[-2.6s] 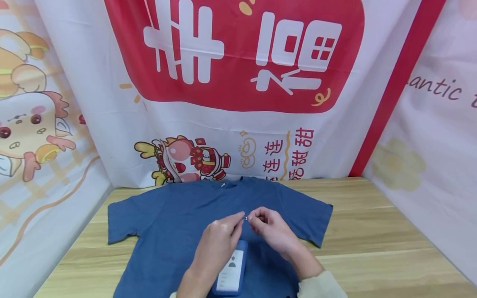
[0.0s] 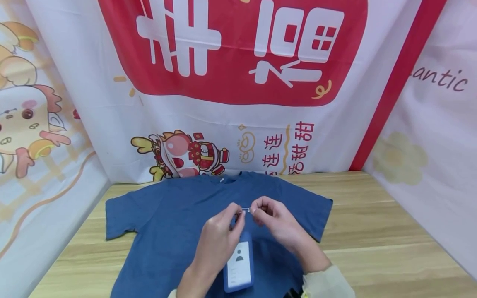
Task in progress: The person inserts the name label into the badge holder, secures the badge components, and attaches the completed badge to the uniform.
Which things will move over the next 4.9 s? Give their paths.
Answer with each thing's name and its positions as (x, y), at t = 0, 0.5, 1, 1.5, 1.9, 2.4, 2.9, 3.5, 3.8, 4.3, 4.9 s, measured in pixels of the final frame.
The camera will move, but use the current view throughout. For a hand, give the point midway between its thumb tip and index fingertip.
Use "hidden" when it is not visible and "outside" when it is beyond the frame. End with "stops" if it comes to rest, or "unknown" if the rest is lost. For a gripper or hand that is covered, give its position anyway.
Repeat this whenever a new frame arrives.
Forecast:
blue ID badge holder with clip and safety pin: (238, 262) (235, 263) (236, 265) (240, 260) (238, 260) (239, 258) (236, 245) (239, 244) (238, 245) (241, 238) (242, 238)
left hand: (240, 215) (244, 211) (245, 213) (242, 212) (237, 211) (236, 210) (229, 201) (228, 208) (230, 207) (232, 204) (232, 202)
right hand: (248, 210) (250, 209) (250, 208) (252, 205) (248, 205) (246, 206) (251, 200) (251, 203) stops

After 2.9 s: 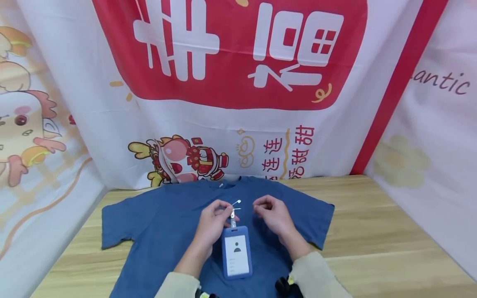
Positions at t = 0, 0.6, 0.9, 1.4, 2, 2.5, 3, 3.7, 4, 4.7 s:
blue ID badge holder with clip and safety pin: (236, 252) (239, 251) (238, 252) (241, 245) (242, 245) (242, 246) (242, 245) (243, 245) (244, 245) (250, 244)

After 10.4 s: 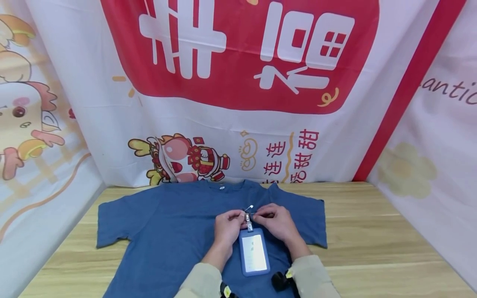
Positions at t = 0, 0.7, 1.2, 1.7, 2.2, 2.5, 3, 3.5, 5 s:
blue ID badge holder with clip and safety pin: (253, 252) (252, 251) (253, 250) (253, 248) (253, 247) (253, 247) (255, 248) (256, 248) (263, 248)

